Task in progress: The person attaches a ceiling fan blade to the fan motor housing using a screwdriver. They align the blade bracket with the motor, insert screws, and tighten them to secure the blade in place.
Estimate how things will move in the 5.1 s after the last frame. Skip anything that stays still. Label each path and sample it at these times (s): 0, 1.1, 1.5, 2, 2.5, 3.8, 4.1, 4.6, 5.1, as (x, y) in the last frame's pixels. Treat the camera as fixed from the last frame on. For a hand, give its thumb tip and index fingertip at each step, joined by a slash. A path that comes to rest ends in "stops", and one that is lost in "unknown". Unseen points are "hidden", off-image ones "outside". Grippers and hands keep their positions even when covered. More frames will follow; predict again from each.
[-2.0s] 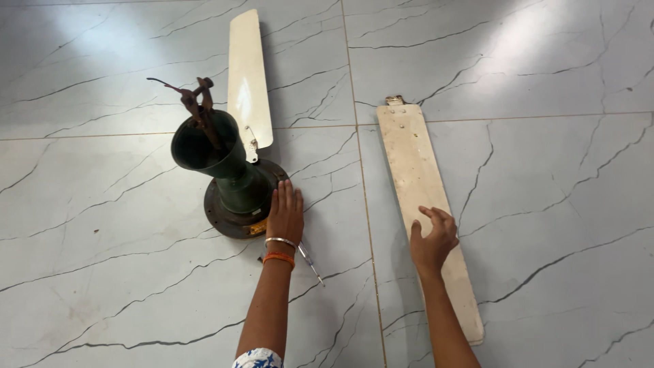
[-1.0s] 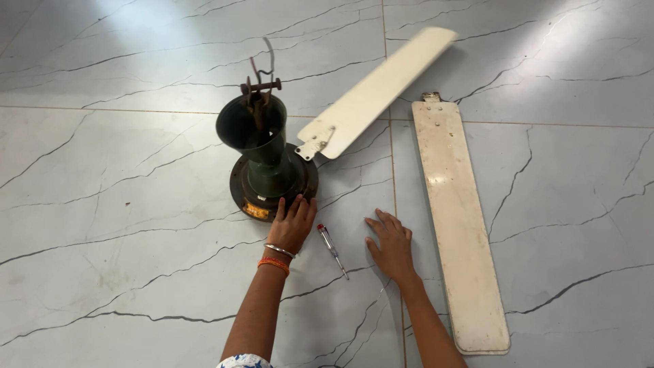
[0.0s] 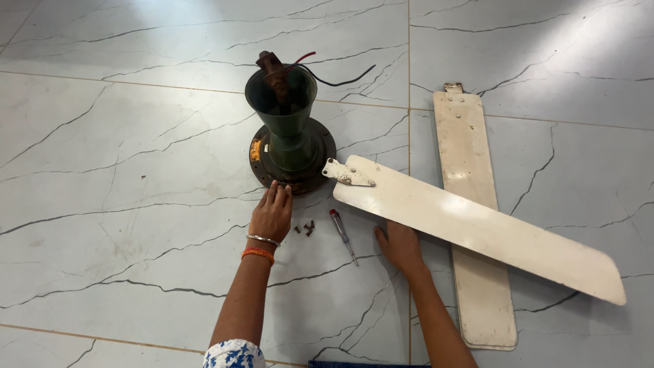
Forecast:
red-capped tester screwdriver: (343, 236) (343, 236) (343, 236) (343, 236) (342, 224) (355, 148) (353, 148) (352, 155) (340, 191)
left hand: (285, 202)/(287, 186) (284, 210)/(286, 186) (288, 185)/(258, 153) (298, 193)/(264, 146) (298, 196)/(264, 148) stops
right hand: (376, 230)/(384, 215) (374, 243)/(377, 225) (374, 219)/(375, 210) (372, 220)/(371, 196) (338, 232)/(339, 215) (344, 145)/(352, 131) (340, 136)/(348, 134) (340, 159)/(327, 154) (338, 177)/(325, 177)

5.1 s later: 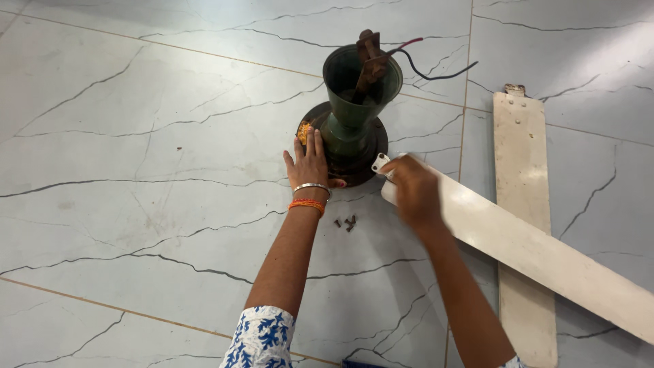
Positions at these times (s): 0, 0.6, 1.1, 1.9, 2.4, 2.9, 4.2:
red-capped tester screwdriver: (379, 185) (357, 220) (352, 209) (346, 208) (381, 207) (370, 208) (404, 136)
small dark screws: (346, 222) (344, 220) (338, 211) stops
left hand: (346, 189)/(315, 129) (346, 187)/(314, 129) (345, 188)/(314, 129) (346, 188)/(313, 129) (345, 189)/(313, 130) (346, 186)/(313, 128) (365, 179)/(313, 125)
right hand: (401, 173)/(386, 171) (340, 229)/(351, 217) (335, 218)/(344, 207) (327, 215)/(345, 203) (370, 199)/(368, 191) (363, 208)/(367, 195) (395, 127)/(416, 129)

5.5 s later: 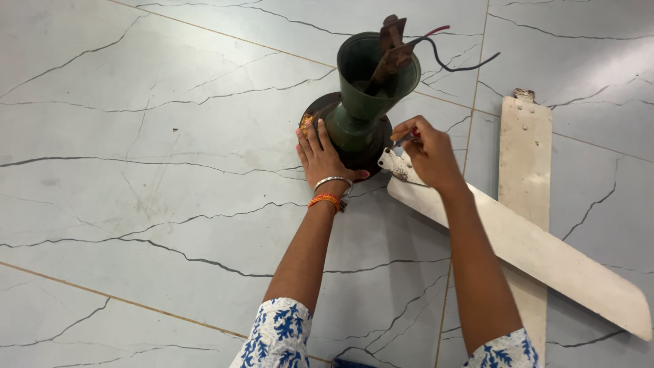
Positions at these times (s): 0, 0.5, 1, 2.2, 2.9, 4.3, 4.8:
red-capped tester screwdriver: (404, 139) (403, 137) (405, 140) (402, 212) (365, 218) stops
right hand: (405, 141)/(401, 132) (394, 133)/(404, 110) (405, 128)/(414, 129) (399, 217)/(404, 209) (391, 201)/(393, 197) (381, 152)/(386, 156) (382, 154)/(385, 152)

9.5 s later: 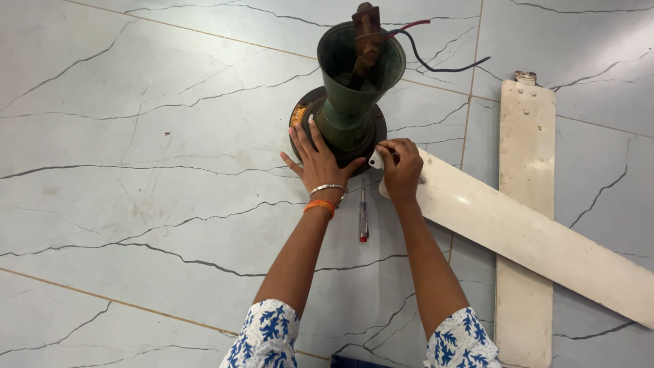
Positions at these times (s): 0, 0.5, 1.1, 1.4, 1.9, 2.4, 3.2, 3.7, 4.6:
left hand: (367, 162)/(307, 119) (354, 186)/(371, 163) (362, 181)/(373, 162) (361, 180)/(370, 163) (360, 184)/(372, 167) (359, 184)/(371, 162) stops

